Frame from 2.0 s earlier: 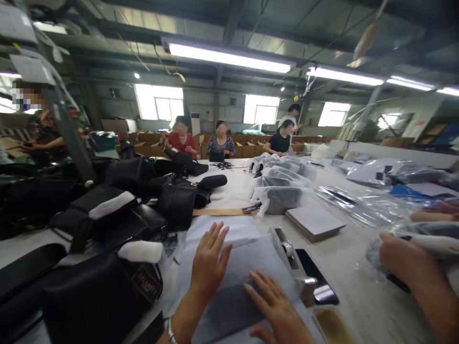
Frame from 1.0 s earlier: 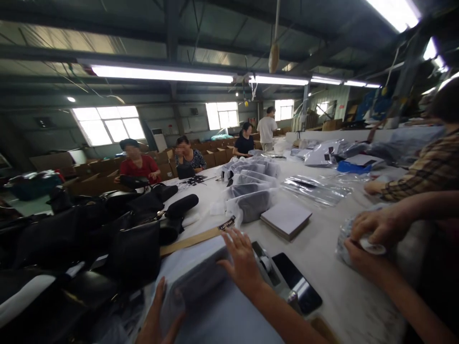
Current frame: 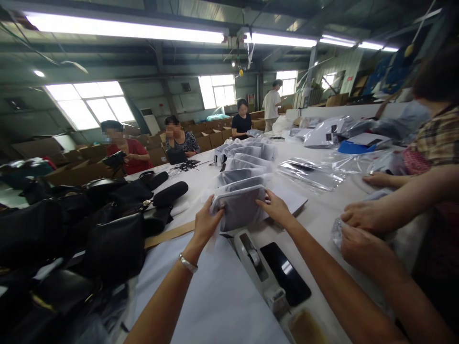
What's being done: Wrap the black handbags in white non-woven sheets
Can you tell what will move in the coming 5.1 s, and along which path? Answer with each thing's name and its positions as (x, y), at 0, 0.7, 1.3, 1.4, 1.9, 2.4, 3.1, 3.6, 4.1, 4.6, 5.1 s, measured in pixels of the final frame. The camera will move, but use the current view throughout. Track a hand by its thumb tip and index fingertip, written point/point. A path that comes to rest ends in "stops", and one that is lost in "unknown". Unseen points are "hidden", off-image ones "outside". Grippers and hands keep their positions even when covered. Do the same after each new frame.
handbag wrapped in white sheet: (240, 205) (251, 219) stops
black handbag with tag: outside outside outside outside outside outside outside (188, 324) (208, 293) (224, 276) (226, 297)
white non-woven sheet: (201, 296) (201, 296) (201, 296) (201, 296) (201, 296) (201, 296) (201, 296) (201, 296) (201, 296) outside outside
left hand: (222, 209)/(214, 194) (211, 220)/(203, 209) outside outside outside unknown
right hand: (257, 200)/(260, 189) (269, 218)/(274, 202) outside outside outside outside unknown

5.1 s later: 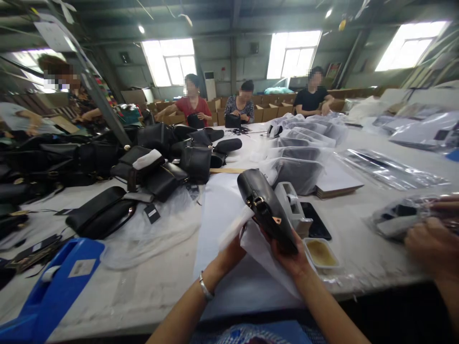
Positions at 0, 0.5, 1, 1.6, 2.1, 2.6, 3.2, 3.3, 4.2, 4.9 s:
black handbag with tag: (265, 209) (276, 210) (246, 207) (234, 224) (247, 242) (243, 229) stops
white non-woven sheet: (255, 248) (248, 262) (246, 263) (250, 258) stops
left hand: (251, 239)/(249, 217) (226, 272)/(235, 264) (253, 318)/(251, 275) (237, 254)/(236, 239) (206, 255)/(191, 236) (193, 248)/(180, 230) (217, 240)/(218, 239) (211, 241)/(207, 239) (240, 242)/(244, 226) (236, 246)/(243, 226)
right hand: (284, 225)/(271, 220) (298, 230)/(286, 225) (270, 216)/(267, 217) (261, 221)/(255, 210) (269, 228)/(265, 214) (263, 218)/(264, 209) (244, 254)/(238, 228) (245, 257)/(238, 229) (314, 259)/(318, 247) (244, 189)/(241, 190)

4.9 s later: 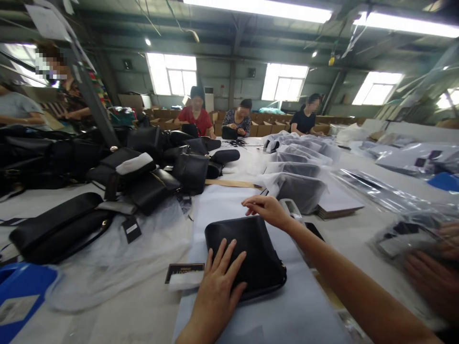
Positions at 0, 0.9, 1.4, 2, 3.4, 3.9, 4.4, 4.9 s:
white non-woven sheet: (247, 268) (239, 239) (247, 275) (259, 286) (251, 251) (246, 249) (246, 262) (256, 289)
left hand: (235, 278)/(246, 253) (239, 279)/(244, 253) (235, 281)/(246, 253) (231, 244)/(243, 225) (211, 266)/(220, 257) (211, 268)/(219, 261) (251, 287)/(251, 256) (245, 271)/(251, 248)
right hand: (246, 205)/(242, 207) (236, 192)/(235, 191) (261, 230)/(255, 232) (268, 234)/(257, 227) (281, 252)/(267, 235) (270, 257)/(255, 252) (283, 279)/(266, 269) outside

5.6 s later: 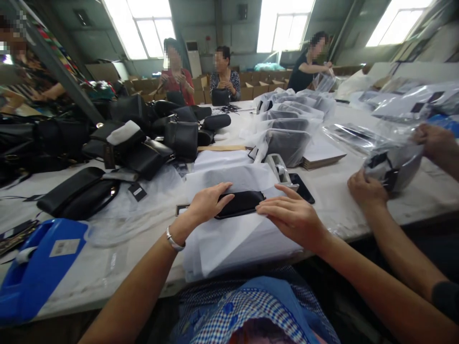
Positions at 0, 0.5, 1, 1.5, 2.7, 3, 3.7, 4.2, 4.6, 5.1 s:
white non-woven sheet: (237, 220) (235, 198) stops
left hand: (232, 195)/(233, 184) (220, 176)/(229, 182) (209, 189)/(209, 192) (224, 189)/(231, 178) (235, 192)/(236, 179) stops
right hand: (266, 212)/(255, 214) (232, 174)/(232, 175) (232, 174)/(233, 174) (230, 172)/(232, 172) (300, 181)/(297, 183) (286, 175)/(285, 180) (303, 184)/(300, 185) (297, 193)/(296, 199) (319, 189)/(306, 187) (252, 171)/(255, 173)

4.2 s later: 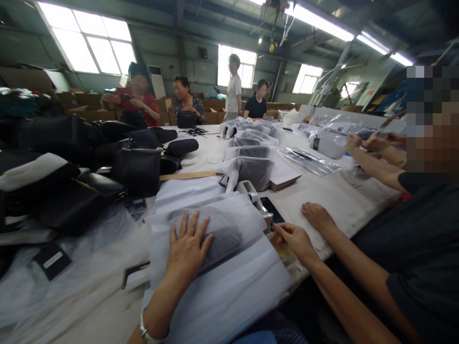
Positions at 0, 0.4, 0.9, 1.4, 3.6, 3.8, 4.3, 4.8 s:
right hand: (274, 224)/(273, 230) (293, 220)/(281, 217) (227, 206)/(230, 207) (217, 205)/(223, 196) (277, 215)/(268, 215) (238, 221)/(235, 221) (189, 216)/(196, 213) (189, 215)/(193, 209)

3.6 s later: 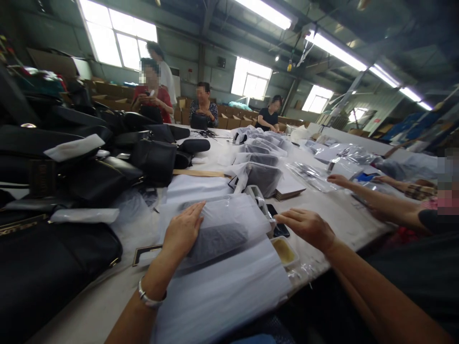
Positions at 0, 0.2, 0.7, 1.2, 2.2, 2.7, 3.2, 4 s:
black handbag with tag: (214, 232) (214, 232) (214, 232) (214, 232) (214, 232) (214, 232) (214, 232) (218, 200)
white non-woven sheet: (215, 229) (215, 229) (215, 229) (215, 229) (215, 229) (215, 229) (215, 229) (217, 198)
left hand: (201, 216)/(205, 201) (195, 213)/(195, 200) (191, 214)/(188, 198) (191, 214)/(188, 198) (192, 214)/(189, 200) (222, 198)/(217, 189) (218, 197)/(215, 189) (203, 207)/(207, 188)
right hand: (285, 219)/(275, 218) (249, 218)/(244, 219) (201, 209)/(207, 207) (200, 208)/(204, 204) (208, 232)/(207, 208) (232, 259)/(223, 264) (234, 245)/(222, 245) (238, 211)/(229, 213)

